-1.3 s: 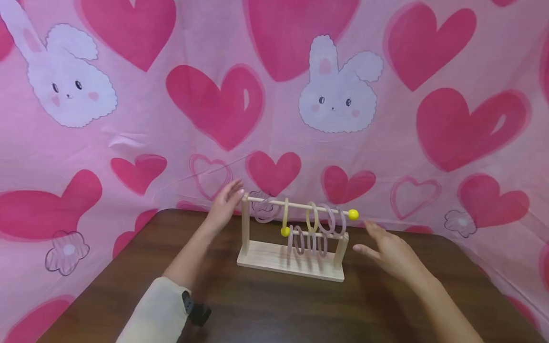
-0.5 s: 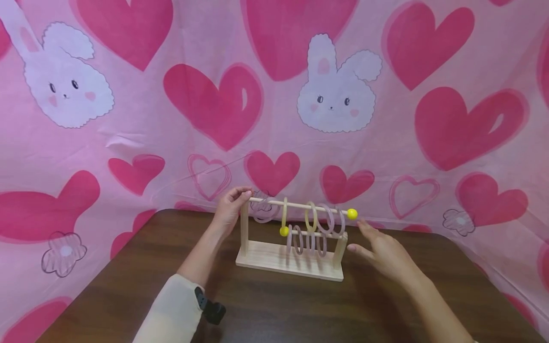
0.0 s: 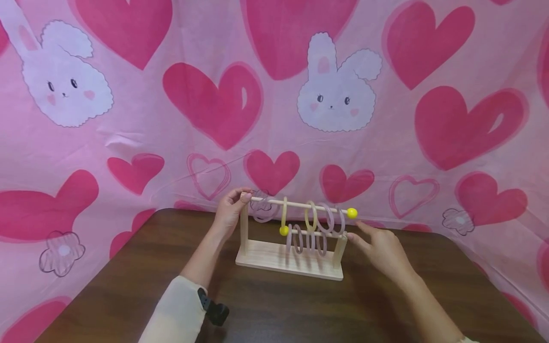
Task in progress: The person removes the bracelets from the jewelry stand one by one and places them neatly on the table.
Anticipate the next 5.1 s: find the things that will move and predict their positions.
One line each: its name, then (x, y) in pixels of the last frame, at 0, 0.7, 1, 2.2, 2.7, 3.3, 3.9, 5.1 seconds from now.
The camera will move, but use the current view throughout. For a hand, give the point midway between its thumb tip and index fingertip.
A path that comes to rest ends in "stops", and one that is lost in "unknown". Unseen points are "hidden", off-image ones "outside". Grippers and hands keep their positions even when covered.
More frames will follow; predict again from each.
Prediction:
translucent lilac bangle: (337, 223) (337, 221) (337, 221) (339, 219) (342, 216) (352, 216) (363, 214) (351, 210)
right hand: (354, 230) (342, 222) (343, 224) (347, 223) (351, 221) (359, 220) (369, 219) (367, 219)

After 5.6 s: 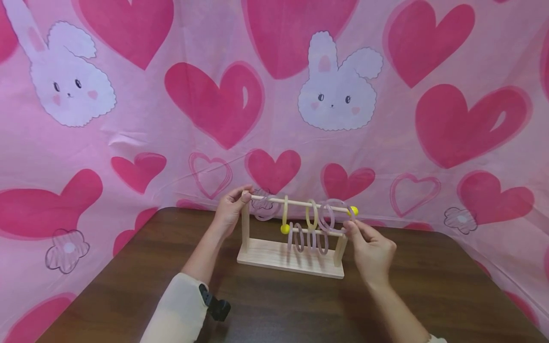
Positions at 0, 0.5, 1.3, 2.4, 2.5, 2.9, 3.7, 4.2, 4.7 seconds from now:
translucent lilac bangle: (335, 217) (328, 222) (312, 232) (275, 261) (275, 260) (271, 264) (259, 286) (257, 301) (258, 309)
right hand: (351, 223) (342, 227) (323, 237) (286, 263) (284, 263) (281, 266) (269, 283) (266, 296) (266, 303)

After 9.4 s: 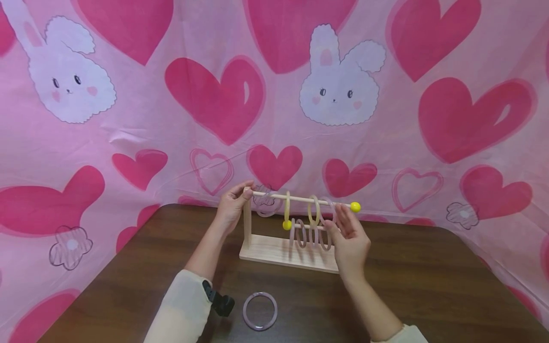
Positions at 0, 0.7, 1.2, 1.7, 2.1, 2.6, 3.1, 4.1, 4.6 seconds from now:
milky pink-purple bangle: (328, 212) (328, 212) (328, 212) (329, 212) (329, 212) (329, 211) (330, 211) (335, 211) (339, 211)

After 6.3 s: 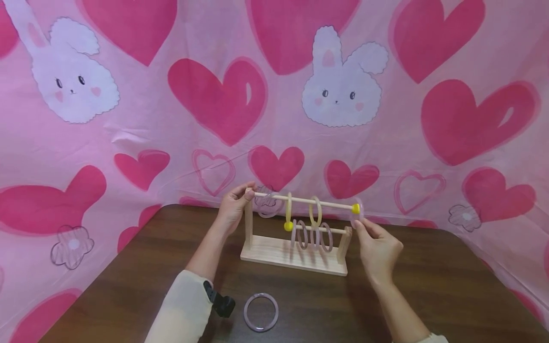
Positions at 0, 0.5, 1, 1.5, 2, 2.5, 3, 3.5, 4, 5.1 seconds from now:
milky pink-purple bangle: (357, 212) (362, 211) (371, 210) (367, 210) (355, 213) (344, 218) (339, 223) (330, 232) (321, 240) (304, 278)
right hand: (361, 220) (369, 220) (377, 218) (378, 218) (368, 221) (359, 226) (352, 229) (342, 235) (335, 247) (315, 275)

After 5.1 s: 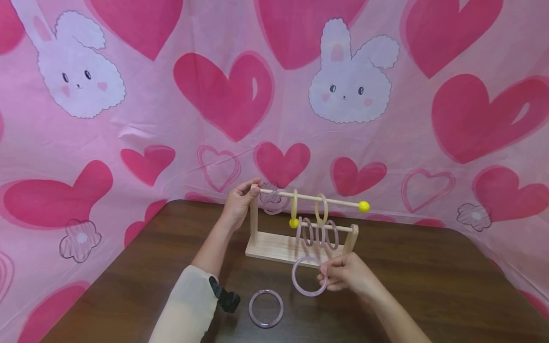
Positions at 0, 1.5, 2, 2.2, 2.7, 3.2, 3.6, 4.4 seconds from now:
milky pink-purple bangle: (310, 276) (307, 309) (304, 310) stops
right hand: (320, 273) (317, 302) (314, 306) (315, 306) (314, 304) (313, 290) (315, 260) (327, 216)

